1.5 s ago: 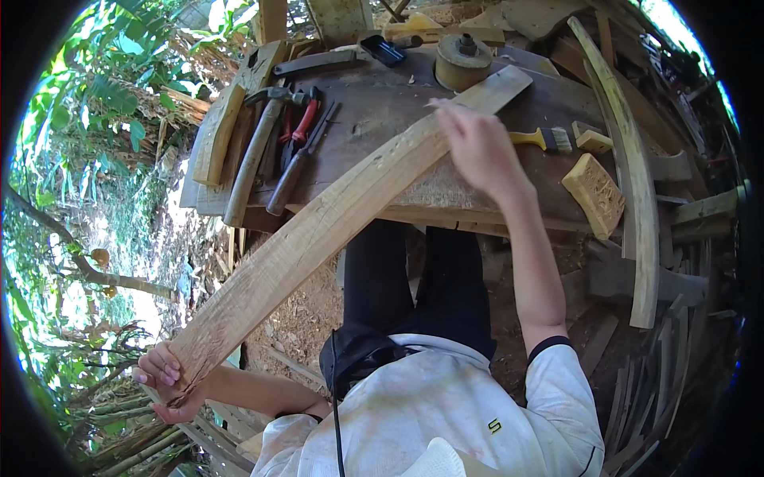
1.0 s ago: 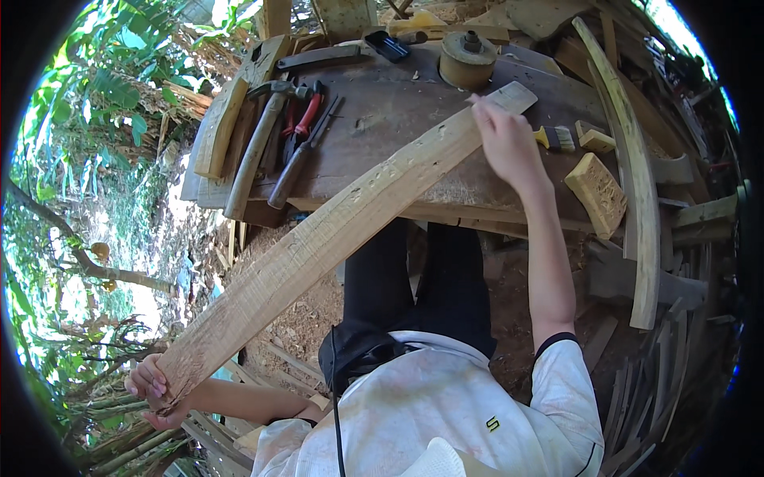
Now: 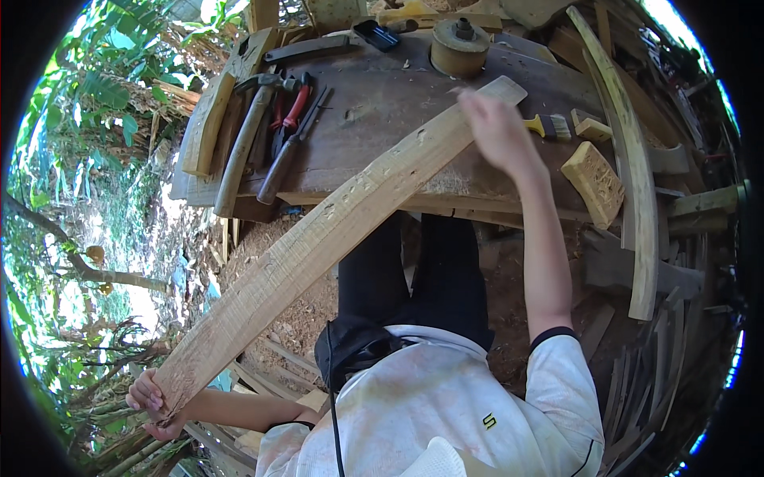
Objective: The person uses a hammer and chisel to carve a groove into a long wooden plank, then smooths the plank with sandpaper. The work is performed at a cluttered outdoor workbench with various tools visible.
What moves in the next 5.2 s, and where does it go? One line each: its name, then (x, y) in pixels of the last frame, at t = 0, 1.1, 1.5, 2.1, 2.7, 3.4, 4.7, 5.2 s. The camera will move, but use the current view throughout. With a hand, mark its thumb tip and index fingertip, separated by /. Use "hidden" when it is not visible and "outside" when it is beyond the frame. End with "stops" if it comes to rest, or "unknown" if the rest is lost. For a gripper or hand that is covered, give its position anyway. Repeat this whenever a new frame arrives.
long wooden plank: (338, 221) (350, 218) (340, 214) (342, 202) (320, 225) (323, 227) (368, 176) (366, 163)
round sandpaper disc: (470, 97) (472, 110) (401, 140) (486, 101) (499, 87) (498, 97) (326, 204) (350, 167)
left hand: (149, 427)/(135, 403) (159, 404)/(148, 380) (151, 419)/(140, 399) (149, 409)/(139, 389) (136, 436)/(125, 419) (139, 434)/(128, 417) (188, 364)/(168, 295) (176, 356)/(156, 279)
right hand: (460, 96)/(456, 96) (468, 124)/(461, 116) (403, 166)/(391, 144) (472, 108)/(468, 100) (485, 90)/(482, 96) (484, 104)/(481, 106) (306, 268)/(290, 223) (313, 232)/(303, 192)

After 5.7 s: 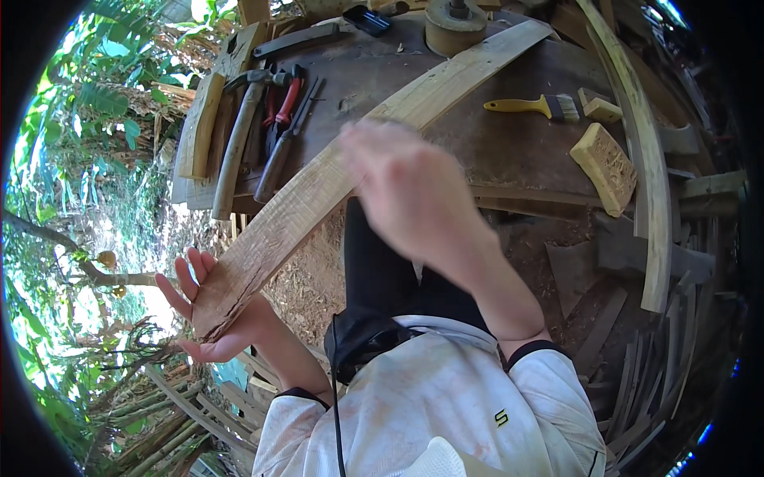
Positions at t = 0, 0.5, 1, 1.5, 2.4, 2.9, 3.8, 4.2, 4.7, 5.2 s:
long wooden plank: (358, 153) (354, 172) (340, 175) (337, 177) (324, 212) (339, 209) (368, 182) (377, 177) (384, 172) (348, 163)
round sandpaper disc: (380, 136) (420, 97) (426, 99) (416, 100) (487, 75) (411, 122) (255, 278) (243, 296) (306, 217) (445, 99)
left hand: (178, 350)/(158, 272) (179, 383)/(147, 317) (176, 383)/(167, 347) (157, 396)/(139, 365) (140, 413)/(127, 389) (157, 410)/(146, 389) (181, 368)/(161, 322) (197, 359)/(174, 308) (184, 363)/(176, 320) (156, 340)/(159, 281)
right hand: (346, 192)/(337, 161) (394, 120)/(391, 112) (416, 114)/(410, 101) (426, 102)/(418, 88) (467, 81)/(463, 78) (411, 129)/(403, 119) (266, 312)/(242, 279) (254, 330)/(224, 292) (313, 261)/(288, 224) (428, 110)/(428, 100)

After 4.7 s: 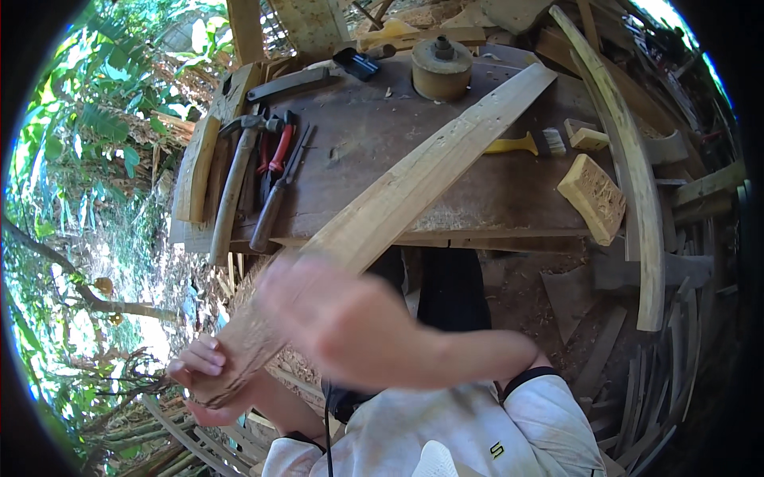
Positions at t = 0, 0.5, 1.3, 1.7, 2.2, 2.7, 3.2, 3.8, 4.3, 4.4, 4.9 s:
long wooden plank: (374, 219) (339, 210) (300, 244) (323, 273) (315, 265) (304, 262) (323, 233) (357, 221) (365, 221) (366, 222) (356, 226)
round sandpaper disc: (298, 272) (430, 147) (448, 114) (456, 131) (488, 115) (429, 147) (406, 155) (338, 251) (284, 312) (267, 358) (291, 302)
left hand: (185, 405)/(176, 365) (156, 382)/(157, 325) (153, 430)/(143, 383) (150, 436)/(145, 399) (151, 451)/(127, 391) (144, 442)/(129, 408) (172, 412)/(159, 372) (226, 398)/(204, 310) (231, 397)/(215, 314) (230, 404)/(214, 328) (216, 423)/(207, 359)
right hand: (307, 314)/(281, 279) (413, 160)/(414, 148) (422, 151)/(416, 120) (443, 149)/(438, 136) (471, 121)/(468, 114) (440, 148)/(433, 135) (393, 188)/(389, 165) (319, 310)/(300, 278) (281, 367)/(266, 329) (276, 392)/(257, 356) (303, 334)/(276, 308)

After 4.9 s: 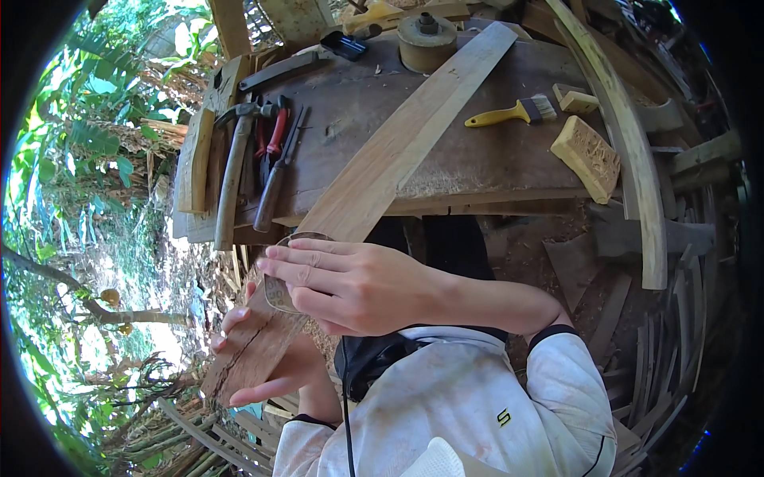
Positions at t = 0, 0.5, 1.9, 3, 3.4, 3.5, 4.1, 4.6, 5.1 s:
long wooden plank: (358, 197) (338, 200) (301, 222) (346, 202) (350, 200) (344, 198) (337, 202) (352, 203) (371, 192)
round sandpaper disc: (298, 272) (347, 200) (432, 93) (263, 308) (259, 316) (255, 317) (368, 112) (390, 134) (266, 324)
left hand: (230, 406)/(218, 339) (202, 418)/(191, 363) (162, 434)/(158, 410) (211, 386)/(193, 322) (223, 375)/(201, 306) (221, 364)/(206, 298) (252, 332)/(218, 286) (260, 344)/(236, 306) (300, 329)/(269, 294)
right hand: (312, 303)/(284, 278) (355, 219)/(336, 195) (440, 96)/(431, 82) (287, 339)/(252, 314) (280, 346)/(248, 322) (279, 343)/(247, 324) (393, 149)/(364, 116) (416, 147)/(391, 124) (279, 354)/(248, 330)

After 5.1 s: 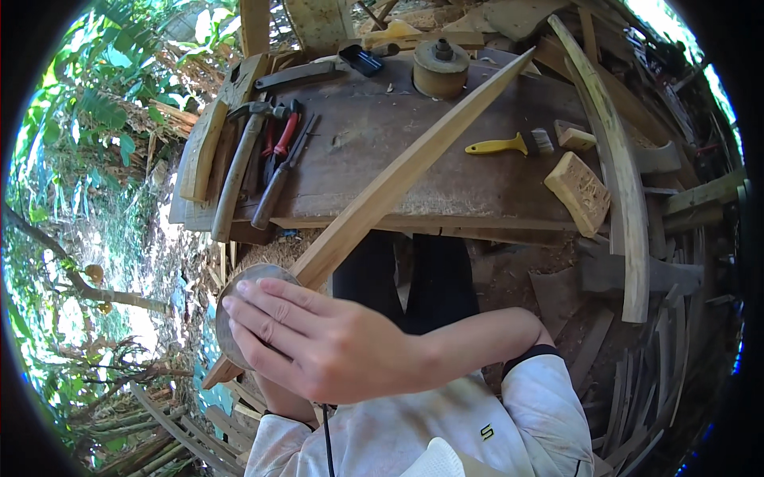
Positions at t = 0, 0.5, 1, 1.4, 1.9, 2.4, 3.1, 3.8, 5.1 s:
long wooden plank: (372, 203) (372, 206) (363, 203) (357, 206) (359, 200) (354, 200) (337, 217) (284, 209) (328, 232)
round sandpaper disc: (260, 312) (254, 323) (310, 208) (364, 154) (343, 197) (225, 349) (411, 102) (438, 68) (515, 89)
left hand: (288, 325)/(262, 287) (296, 310)/(282, 278) (281, 307)/(266, 275) (278, 305)/(268, 272) (282, 302)/(275, 267) (271, 300)/(260, 268) (247, 344)/(233, 308) (125, 394)/(111, 362) (133, 407)/(122, 370)
right hand: (268, 343)/(242, 315) (265, 342)/(246, 315) (336, 233)/(316, 207) (359, 201)/(342, 169) (340, 243)/(322, 215) (241, 374)/(220, 354) (406, 133)/(397, 116) (429, 83)/(426, 74) (504, 99)/(501, 96)

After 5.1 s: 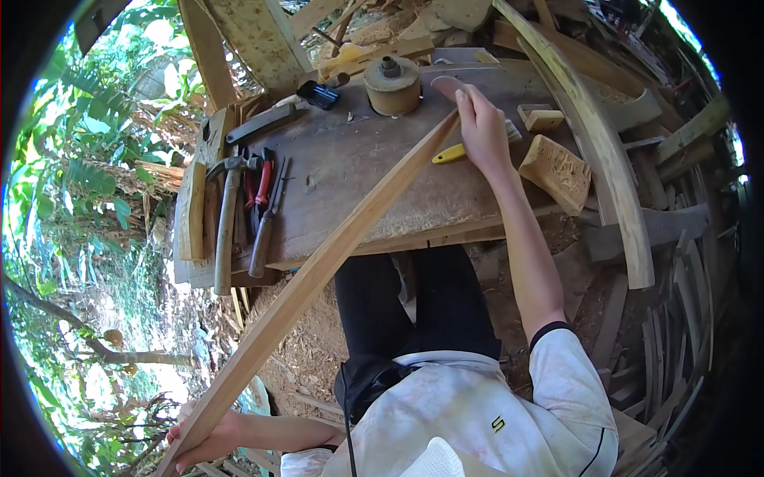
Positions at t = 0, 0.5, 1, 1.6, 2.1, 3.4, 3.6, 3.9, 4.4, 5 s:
long wooden plank: (320, 268) (313, 272) (294, 283) (299, 283) (329, 246) (345, 218) (350, 224) (356, 219) (359, 231) (346, 241)
round sandpaper disc: (454, 88) (390, 130) (411, 132) (368, 172) (391, 131) (316, 243) (270, 280) (287, 297) (327, 232) (331, 218)
left hand: (175, 463)/(158, 432) (177, 473)/(161, 437) (169, 456)/(142, 411) (179, 450)/(148, 417) (229, 413)/(222, 329) (254, 343)/(254, 305) (285, 327)/(263, 312) (297, 325)/(276, 308) (306, 331)/(288, 312) (291, 358)/(261, 343)
right hand: (445, 102)/(443, 99) (409, 124)/(409, 130) (411, 140)/(408, 131) (388, 171)/(380, 161) (396, 157)/(384, 140) (328, 292)/(304, 258) (286, 321)/(261, 290) (287, 343)/(266, 316) (330, 277)/(315, 252) (349, 233)/(328, 214)

